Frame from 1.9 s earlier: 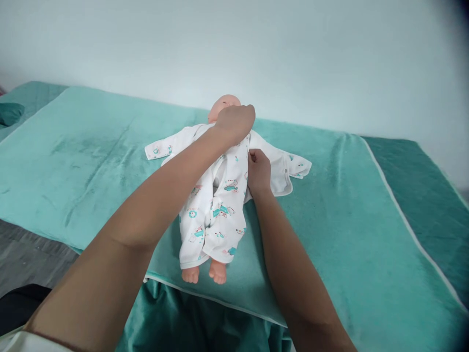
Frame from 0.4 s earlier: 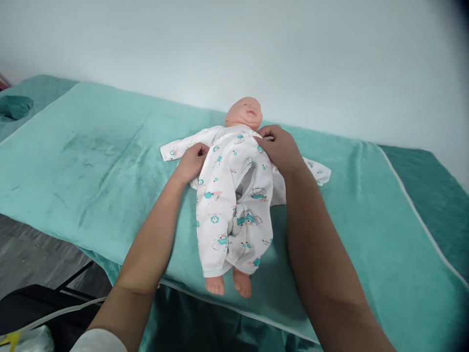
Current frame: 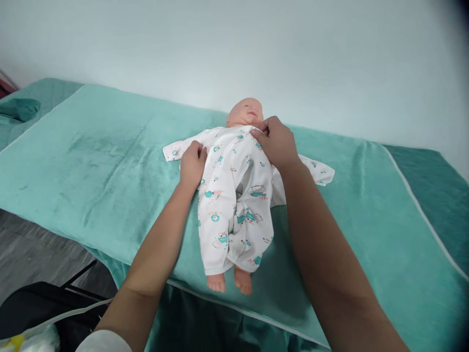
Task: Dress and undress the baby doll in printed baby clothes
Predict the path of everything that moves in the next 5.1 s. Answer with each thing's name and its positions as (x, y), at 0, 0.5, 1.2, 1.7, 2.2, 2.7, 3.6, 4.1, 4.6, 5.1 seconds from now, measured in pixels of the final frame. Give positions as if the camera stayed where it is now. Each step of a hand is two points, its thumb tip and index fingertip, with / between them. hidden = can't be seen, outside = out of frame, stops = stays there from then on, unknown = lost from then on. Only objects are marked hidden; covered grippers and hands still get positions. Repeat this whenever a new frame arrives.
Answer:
left hand: (205, 149)/(202, 155) (205, 151)/(207, 153) (207, 152)/(207, 153) (209, 152)/(208, 155) (209, 155)/(209, 154) (208, 150)/(207, 150) (230, 167)/(222, 159) (230, 166)/(223, 166) (219, 163)/(209, 167) (207, 196)/(199, 198)
right hand: (251, 133)/(260, 132) (252, 135)/(251, 132) (226, 140)/(231, 136) (225, 128)/(226, 124) (220, 126)/(214, 121) (226, 129)/(224, 124) (225, 131)/(224, 131) (213, 133)/(222, 133) (252, 130)/(243, 131) (270, 225)/(271, 198)

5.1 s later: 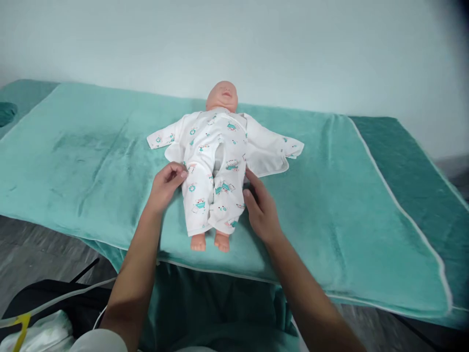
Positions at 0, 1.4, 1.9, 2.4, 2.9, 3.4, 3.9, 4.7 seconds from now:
printed baby pants: (215, 172) (214, 173) (214, 178) (214, 179) (214, 181) (213, 181) (213, 181) (217, 175)
left hand: (188, 174)/(182, 178) (192, 246)/(200, 240) (215, 242)/(222, 231) (213, 247)/(217, 250) (204, 248)/(201, 240) (174, 250)/(179, 248) (177, 236)/(183, 239) (201, 168)/(205, 154)
right hand: (244, 192)/(244, 170) (230, 237)/(231, 227) (241, 247)/(238, 250) (241, 249)/(242, 253) (249, 231)/(246, 237) (243, 216)/(240, 219) (245, 215)/(241, 218) (230, 181)/(224, 167)

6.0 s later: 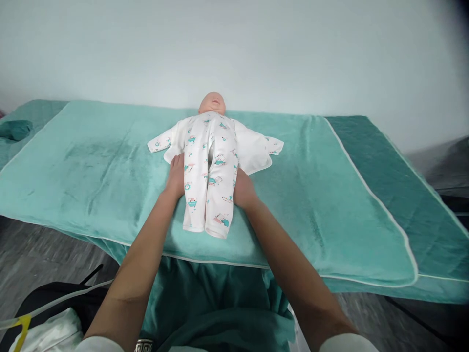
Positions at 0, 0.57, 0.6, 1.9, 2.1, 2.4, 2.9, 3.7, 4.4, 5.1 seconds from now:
left hand: (195, 166)/(194, 155) (188, 165)/(187, 175) stops

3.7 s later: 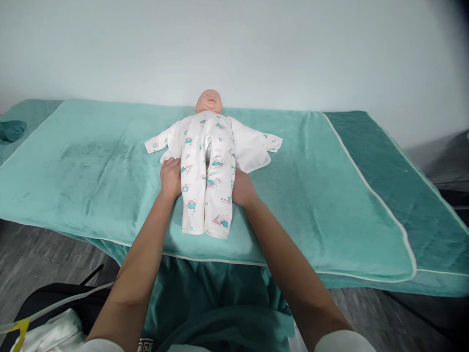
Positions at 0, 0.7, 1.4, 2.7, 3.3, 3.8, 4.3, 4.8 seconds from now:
left hand: (187, 165)/(183, 176) (186, 165)/(183, 176) (186, 166)/(184, 176) (167, 167)/(165, 170) (165, 167)/(163, 169) (169, 156)/(168, 161) (191, 163)/(196, 165) (197, 120)/(203, 113)
right hand: (215, 183)/(214, 169) (216, 183)/(214, 167) (217, 184)/(214, 171) (252, 139)/(257, 143) (220, 167)/(223, 157) (227, 171)/(227, 171) (234, 142)/(232, 143) (222, 102)/(222, 106)

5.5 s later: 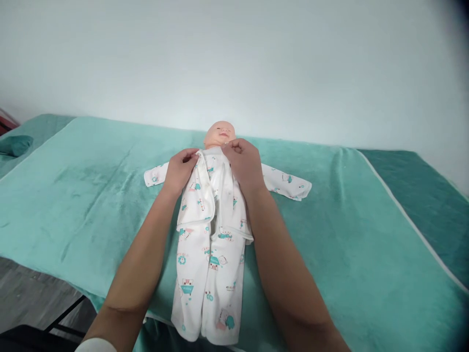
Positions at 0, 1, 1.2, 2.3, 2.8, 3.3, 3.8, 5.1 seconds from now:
left hand: (199, 156)/(201, 152) (213, 152)/(217, 157) (213, 148)/(215, 154) (218, 144)/(217, 146) (212, 152)/(214, 148) (207, 156)/(207, 160) (213, 168)/(212, 171) (217, 165)/(215, 168)
right hand: (223, 146)/(227, 152) (226, 150)/(226, 152) (226, 149)/(226, 152) (218, 154)/(216, 156) (216, 160)/(212, 159) (223, 171)/(226, 177) (224, 167)/(226, 171) (222, 165)/(220, 166)

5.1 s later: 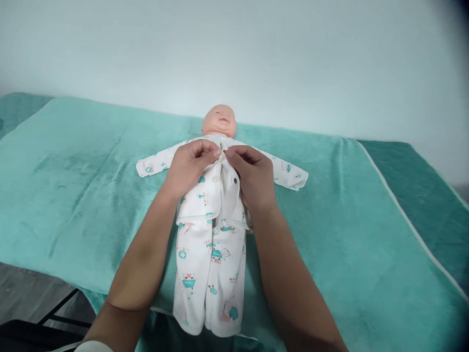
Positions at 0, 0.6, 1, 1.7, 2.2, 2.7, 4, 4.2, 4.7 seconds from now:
left hand: (221, 152)/(219, 156) (219, 151)/(216, 156) (218, 152)/(214, 154) (214, 156)/(216, 151) (215, 160)/(214, 158) (216, 184)/(214, 185) (226, 187)/(213, 180) (224, 187)/(215, 180) (212, 190)/(211, 186)
right hand: (226, 152)/(224, 154) (223, 155)/(222, 155) (216, 163)/(219, 157) (209, 173)/(215, 155) (209, 196)/(221, 190) (224, 187)/(228, 189) (212, 193)/(216, 187) (211, 196)/(213, 186) (223, 182)/(221, 178)

